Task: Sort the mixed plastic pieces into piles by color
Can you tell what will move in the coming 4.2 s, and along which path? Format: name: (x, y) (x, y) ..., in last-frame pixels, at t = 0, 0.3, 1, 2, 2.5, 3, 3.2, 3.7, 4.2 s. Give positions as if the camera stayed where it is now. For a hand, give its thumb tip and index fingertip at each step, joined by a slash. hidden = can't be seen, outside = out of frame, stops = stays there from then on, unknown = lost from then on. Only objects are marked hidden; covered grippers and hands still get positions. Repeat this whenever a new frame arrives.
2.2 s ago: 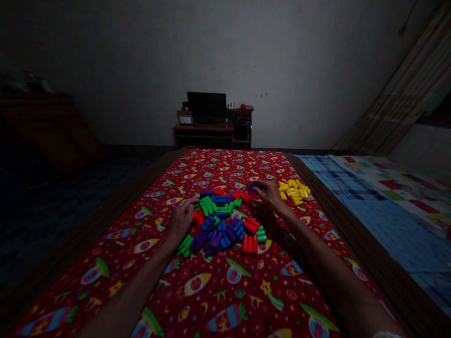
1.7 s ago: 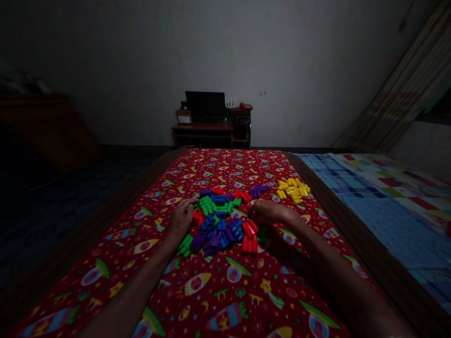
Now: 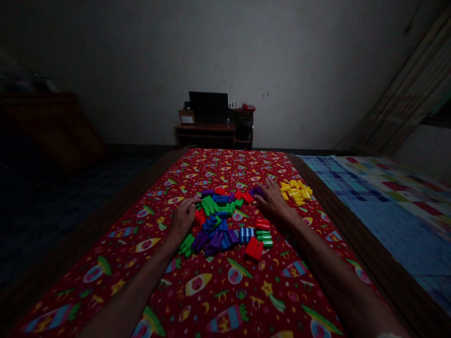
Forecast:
purple plastic block: (231, 198) (231, 198) (231, 198) (233, 195) (258, 183) (266, 182) hidden hidden hidden
purple plastic block: (199, 241) (199, 241) (199, 241) (199, 241) (199, 241) (204, 235) (209, 222) (219, 194) (251, 186)
left hand: (194, 205)/(201, 203) (194, 206)/(201, 203) (193, 206)/(201, 203) (194, 205)/(201, 203) (204, 207)/(206, 209) (200, 239)/(208, 226) (207, 216)/(209, 206) (215, 194)/(217, 189) (209, 188)/(209, 187)
right hand: (257, 196)/(256, 185) (252, 194)/(253, 186) (239, 188)/(235, 188) (235, 197)/(231, 196) (263, 182)/(258, 180) unknown

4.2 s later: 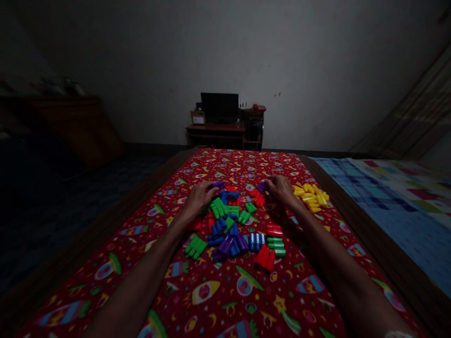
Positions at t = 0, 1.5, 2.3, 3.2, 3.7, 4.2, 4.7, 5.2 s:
purple plastic block: (218, 185) (269, 183) hidden hidden hidden hidden hidden hidden
purple plastic block: (242, 243) (242, 244) (237, 205) hidden hidden hidden hidden hidden
purple plastic block: (227, 245) (227, 245) (227, 245) (233, 204) (270, 186) (272, 187) hidden hidden
purple plastic block: (219, 255) (219, 255) (219, 255) (219, 255) (228, 235) (236, 218) (232, 197) (273, 184)
left hand: (218, 189)/(219, 188) (236, 248)/(241, 234) (232, 213)/(231, 213) (234, 209)/(235, 203) (229, 256)/(230, 253) (239, 223)/(242, 207) (240, 200)/(236, 194) (236, 203)/(240, 202)
right hand: (265, 181)/(264, 184) (272, 179)/(270, 182) (243, 199)/(241, 203) (240, 207)/(238, 209) (272, 185)/(278, 193) (279, 194)/(282, 196) (242, 203)/(234, 201) (277, 177)/(275, 182)

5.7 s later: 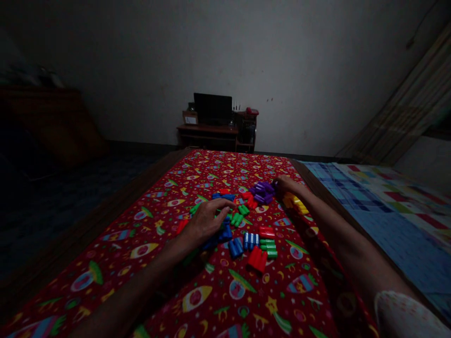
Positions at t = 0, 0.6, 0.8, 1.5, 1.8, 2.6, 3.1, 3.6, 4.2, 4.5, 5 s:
red ribbed plastic block: (267, 233) (267, 233) (267, 233) (267, 233) (267, 233) (267, 233) (267, 233) (267, 233) (240, 247) (241, 235) (241, 235)
blue ribbed plastic block: (235, 248) (235, 248) (235, 248) (235, 248) (235, 248) (235, 248) (235, 248) (235, 248) (227, 265) (224, 259) (224, 259)
red pronged plastic block: (183, 226) (183, 226) (183, 226) (183, 226) (183, 226) (187, 229) (189, 230) (193, 231) hidden hidden hidden
red plastic block: hidden hidden hidden hidden hidden hidden hidden hidden hidden (239, 215) (285, 220)
left hand: (230, 208)/(236, 209) (232, 212)/(239, 213) (233, 212)/(239, 214) (233, 217)/(239, 218) (232, 218)/(239, 217) (204, 195)/(208, 189) (201, 197)/(207, 195) (231, 192)/(235, 198) (214, 273)/(221, 235) (201, 220)/(207, 203) (201, 217)/(207, 211)
right hand: (276, 189)/(274, 190) (272, 191)/(267, 188) (268, 192)/(263, 186) (257, 194)/(255, 185) (258, 193)/(256, 184) (253, 212)/(248, 202) (228, 195)/(226, 193) (233, 202)/(230, 207) (239, 268)/(237, 232) (246, 216)/(241, 204) (287, 224)/(286, 223)

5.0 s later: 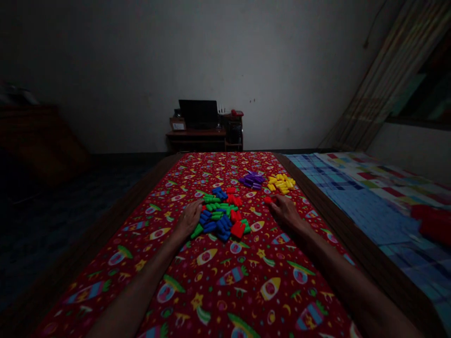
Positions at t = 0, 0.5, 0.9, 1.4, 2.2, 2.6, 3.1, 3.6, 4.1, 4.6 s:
red ribbed plastic block: (237, 229) (237, 229) (237, 229) (237, 229) (237, 229) (237, 229) (237, 229) (249, 212) (287, 208) hidden
red ribbed plastic block: (235, 216) (235, 216) (235, 216) (235, 216) (242, 212) (288, 197) hidden hidden hidden hidden
red plastic block: (235, 200) (235, 200) (240, 204) (286, 202) (289, 202) hidden hidden hidden hidden hidden
right hand: (270, 202)/(270, 202) (271, 203)/(267, 198) (239, 210)/(232, 201) (283, 205)/(281, 195) (242, 213)/(238, 207) (288, 201)/(285, 197) (283, 197)/(287, 196) (252, 218)/(246, 210) (288, 213)/(282, 206) (233, 197)/(225, 197)

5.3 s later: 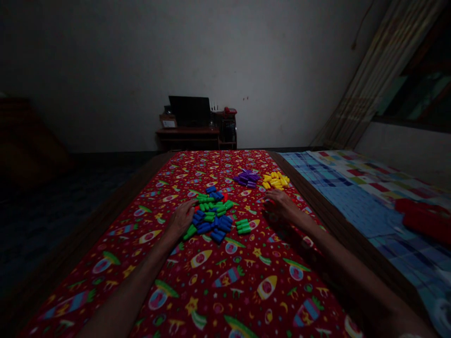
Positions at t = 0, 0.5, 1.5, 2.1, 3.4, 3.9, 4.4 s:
red pronged plastic block: hidden hidden (197, 208) hidden (210, 195) (255, 191) (236, 205)
red plastic block: (225, 196) (226, 196) (291, 198) hidden hidden hidden hidden
left hand: (193, 208)/(199, 203) (193, 208)/(199, 203) (193, 208)/(197, 198) (204, 215)/(204, 207) (209, 207)/(209, 203) (196, 204)/(195, 194) (230, 217)/(230, 219)
right hand: (266, 204)/(262, 204) (224, 201)/(220, 197) (297, 188)/(293, 188) (208, 219)/(201, 222) (209, 198)/(208, 196) (254, 195)/(260, 201) (238, 209)/(237, 209)

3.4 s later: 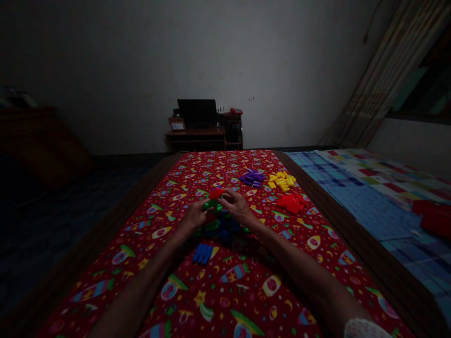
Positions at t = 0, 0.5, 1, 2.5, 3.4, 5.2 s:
red pronged plastic block: (216, 194) (261, 190) (242, 204) hidden hidden hidden
red plastic block: hidden (198, 220) (198, 220) hidden (237, 218) hidden
left hand: (216, 206)/(216, 202) (203, 202)/(202, 193) (236, 215)/(236, 217) (219, 215)/(219, 205) (232, 217)/(231, 214) (217, 188)/(221, 185)
right hand: (216, 196)/(215, 195) (259, 194)/(265, 200) (243, 207)/(243, 208) (272, 193)/(270, 193) (239, 222)/(232, 213) (232, 209)/(228, 200)

